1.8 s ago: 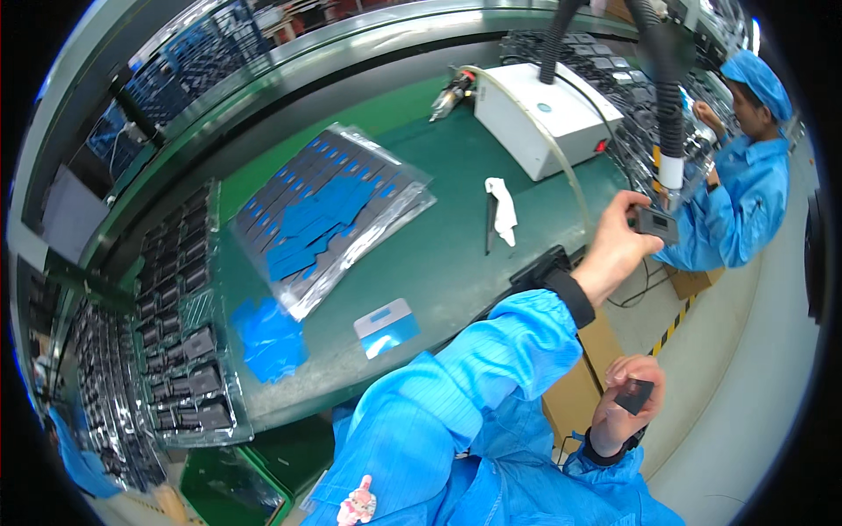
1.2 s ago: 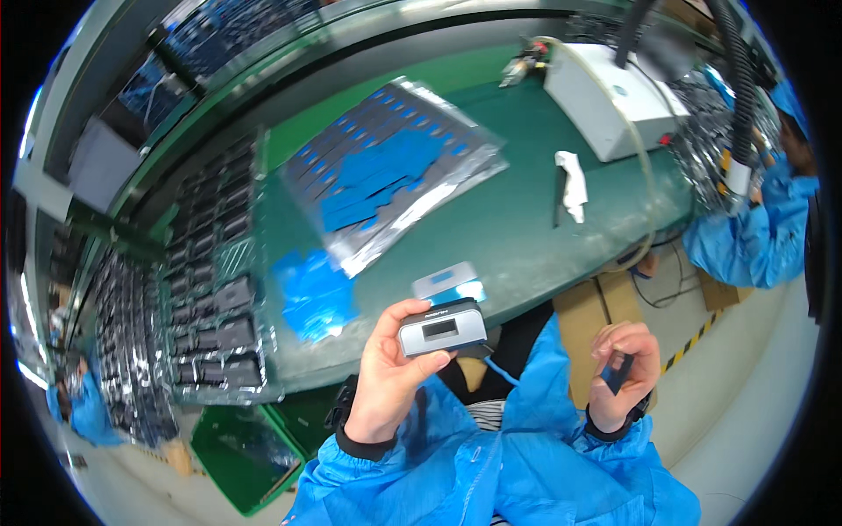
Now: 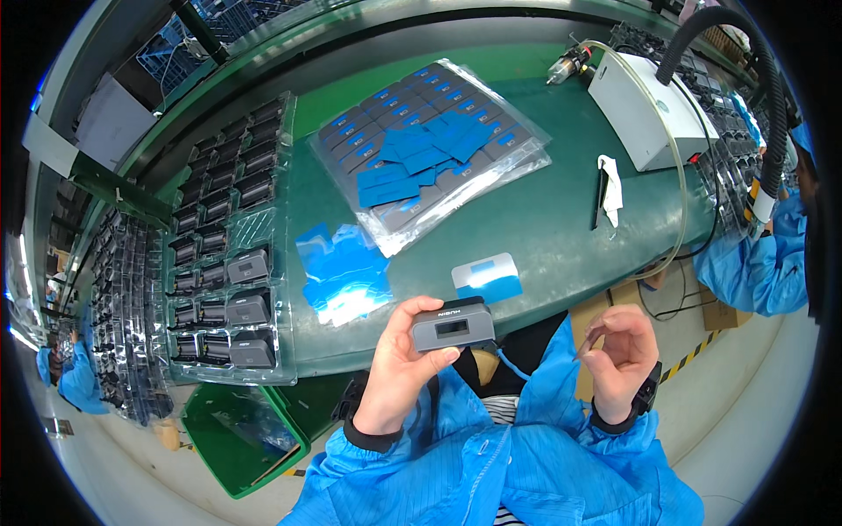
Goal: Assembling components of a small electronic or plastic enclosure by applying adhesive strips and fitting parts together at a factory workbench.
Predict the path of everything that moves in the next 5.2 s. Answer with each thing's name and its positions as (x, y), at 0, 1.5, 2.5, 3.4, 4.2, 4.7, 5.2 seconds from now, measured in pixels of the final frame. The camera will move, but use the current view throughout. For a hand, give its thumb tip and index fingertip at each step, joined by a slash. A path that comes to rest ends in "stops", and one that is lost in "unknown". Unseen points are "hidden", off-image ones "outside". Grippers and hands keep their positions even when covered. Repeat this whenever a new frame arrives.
dark gray plastic enclosure: (453, 325) (461, 338) (487, 329) (493, 338) (470, 353) (242, 234) (249, 229)
thin gray adhesive faceplate: (585, 346) (464, 343) (486, 335) (492, 345) (473, 361) (242, 233) (249, 228)
left hand: (460, 352)/(437, 303) (467, 352)/(453, 317) (462, 320)/(480, 314) (493, 360)/(492, 331) (456, 394)/(449, 347) (224, 250)/(218, 223) (273, 266)/(273, 227)
right hand: (580, 354)/(606, 324) (494, 372)/(488, 327) (505, 323)/(521, 337) (514, 328)/(508, 341) (506, 335)/(489, 355) (503, 320)/(499, 305) (508, 331)/(503, 319)

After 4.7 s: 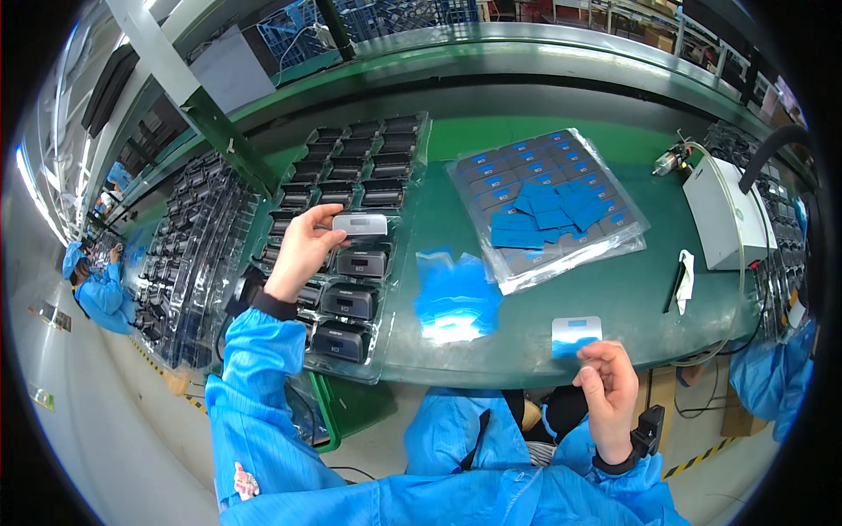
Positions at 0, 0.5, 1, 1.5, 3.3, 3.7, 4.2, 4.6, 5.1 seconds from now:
dark gray plastic enclosure: (359, 226) (380, 223) stops
thin gray adhesive faceplate: (359, 225) (380, 223) stops
thin gray adhesive faceplate: (576, 326) (576, 326) (576, 326) (576, 326) (576, 326) (576, 326) (584, 338) (598, 383) (593, 385)
blue backing film: (575, 346) (575, 346) (575, 346) (575, 346) (575, 346) (575, 346) (584, 347) (579, 401) (559, 405)
left hand: (340, 234)/(341, 208) (412, 268)/(428, 234) (558, 509)/(579, 491) (546, 517)/(567, 501) (556, 511)/(571, 497) (543, 371)/(554, 356) (563, 346)/(563, 329) (590, 384)/(589, 379) (576, 395)/(573, 389)
right hand: (585, 370)/(585, 357) (586, 380)/(585, 369) (484, 485)/(459, 479) (461, 501)/(468, 484) (464, 480)/(469, 469) (612, 365)/(613, 353) (616, 362)/(621, 347) (601, 379)/(593, 385) (599, 399)/(612, 368)

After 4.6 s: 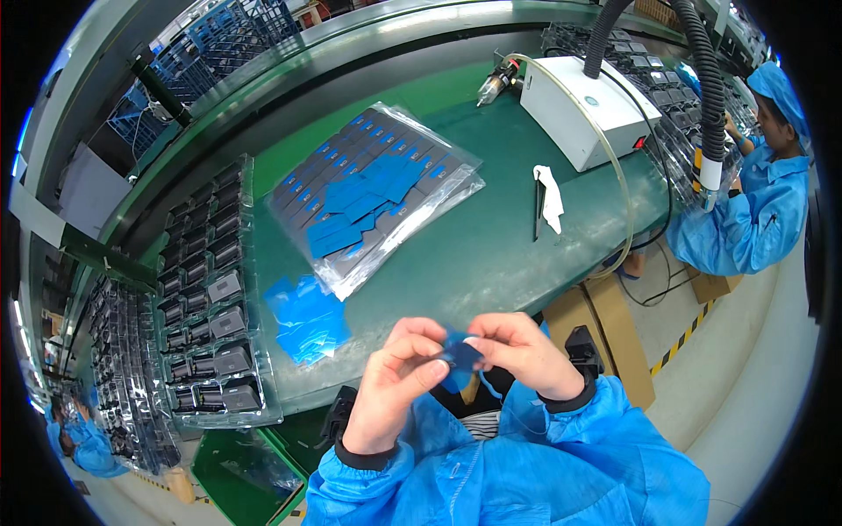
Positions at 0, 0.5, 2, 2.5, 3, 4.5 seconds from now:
dark gray plastic enclosure: (225, 255) (225, 255) (228, 229) (228, 345) (638, 280) (535, 315)
thin gray adhesive faceplate: (459, 355) (449, 361) (524, 319) (562, 338) hidden (654, 387)
blue backing film: (455, 376) (438, 388) (293, 299) (293, 299) hidden hidden
left hand: (445, 361)/(445, 355) (439, 375)/(436, 370) (214, 245)/(215, 236) (233, 366)/(211, 322) (653, 303)/(646, 251) (558, 338)/(539, 286)
right hand: (469, 346)/(468, 353) (471, 369)/(461, 337) (524, 342)/(522, 305) (560, 358)/(546, 325) (645, 421)/(645, 389) (641, 394)/(647, 362)

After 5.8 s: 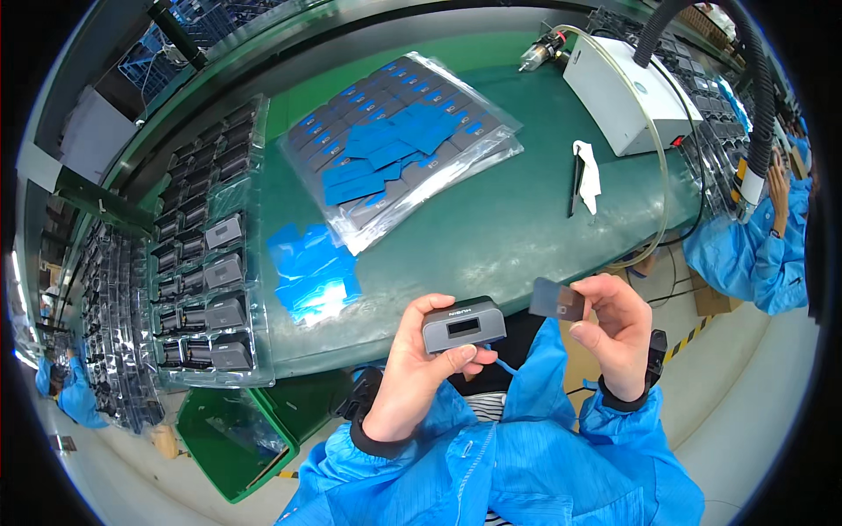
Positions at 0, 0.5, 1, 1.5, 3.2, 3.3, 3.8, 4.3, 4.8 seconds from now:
dark gray plastic enclosure: (463, 326) (473, 331) (473, 328) (475, 324) (504, 329) (500, 327) (496, 329) (492, 326) (489, 320)
thin gray adhesive faceplate: (558, 300) (480, 341) (473, 334) (475, 330) (504, 333) (501, 331) (496, 332) (492, 332) (490, 324)
left hand: (478, 349)/(453, 301) (480, 354)/(462, 303) (482, 351)/(467, 302) (480, 345)/(464, 299) (487, 345)/(494, 309) (491, 349)/(494, 308) (484, 354)/(491, 308) (474, 351)/(471, 302) (463, 333)/(462, 295)
right hand: (565, 334)/(570, 291) (520, 353)/(511, 322) (511, 346)/(502, 316) (524, 319)/(521, 323) (534, 323)/(517, 323) (534, 323)/(518, 322) (522, 331)/(502, 319) (529, 314)/(505, 317) (530, 319)/(506, 325)

